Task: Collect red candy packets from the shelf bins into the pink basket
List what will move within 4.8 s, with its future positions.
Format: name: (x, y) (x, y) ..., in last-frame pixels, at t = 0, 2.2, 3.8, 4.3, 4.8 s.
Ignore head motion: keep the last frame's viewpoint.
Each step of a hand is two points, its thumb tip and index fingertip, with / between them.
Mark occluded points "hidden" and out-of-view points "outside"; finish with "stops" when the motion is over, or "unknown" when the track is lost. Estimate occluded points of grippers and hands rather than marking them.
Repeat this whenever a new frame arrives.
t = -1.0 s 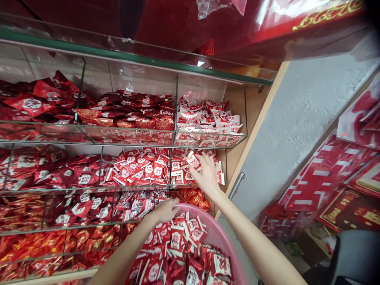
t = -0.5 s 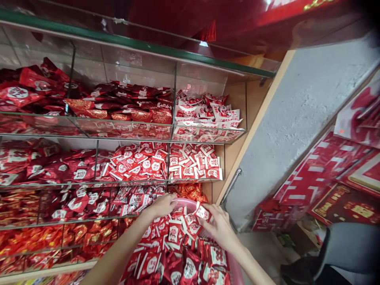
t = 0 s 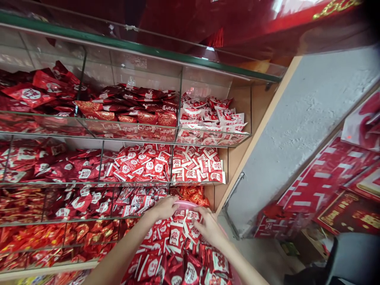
right hand: (195, 219)/(192, 210) (176, 147)/(178, 142) (180, 216)/(180, 212) (182, 217)/(180, 209) (193, 211)/(187, 208)

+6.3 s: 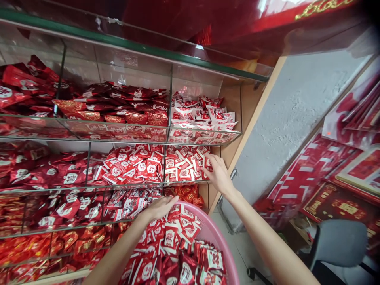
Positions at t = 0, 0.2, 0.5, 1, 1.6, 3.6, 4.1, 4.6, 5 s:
pink plastic basket: (179, 249) (178, 251) (178, 252) (176, 253) (178, 249) (176, 235) stops
red and white candy packet: (208, 164) (210, 165) (196, 198) hidden hidden hidden hidden hidden hidden
right hand: (205, 167)/(203, 154) (206, 171)/(206, 155) (194, 210)/(197, 185) (180, 238)/(184, 227) (181, 239)/(186, 232) unknown

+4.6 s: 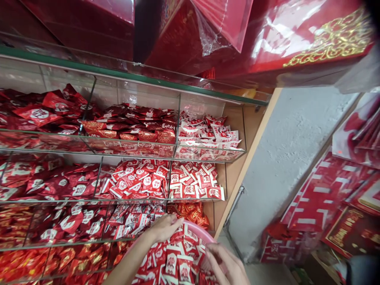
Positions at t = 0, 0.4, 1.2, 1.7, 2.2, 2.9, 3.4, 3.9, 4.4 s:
pink plastic basket: (179, 260) (178, 259) (176, 253) (179, 259) (179, 272) (179, 270) (180, 268) (179, 265) (180, 262)
right hand: (209, 250)/(203, 247) (198, 209)/(194, 199) (174, 173)/(174, 165) (177, 167)/(176, 160) (194, 199)/(193, 185) (179, 269)/(176, 254) (183, 254)/(177, 242) (201, 230)/(196, 214) (211, 196)/(211, 182)

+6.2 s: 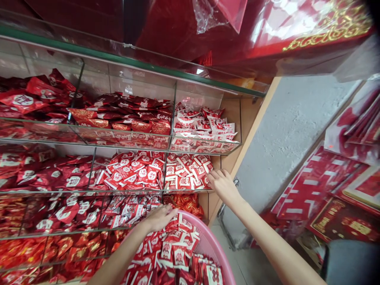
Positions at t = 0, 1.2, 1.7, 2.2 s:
right hand: (211, 181)/(209, 179) (204, 175)/(199, 169) (202, 173)/(198, 169) (208, 178)/(202, 166)

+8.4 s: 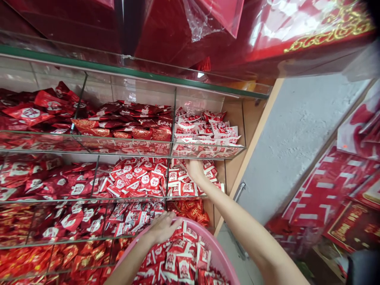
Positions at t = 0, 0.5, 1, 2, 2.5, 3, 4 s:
pink plastic basket: (177, 258) (179, 271) (180, 270) (178, 263) (178, 260) (176, 255) (178, 263)
right hand: (183, 158)/(181, 158) (204, 199)/(200, 200) (217, 244)/(214, 249) (208, 236)/(210, 243) (218, 197)/(213, 180) (218, 194)/(211, 178) (209, 254)/(199, 227)

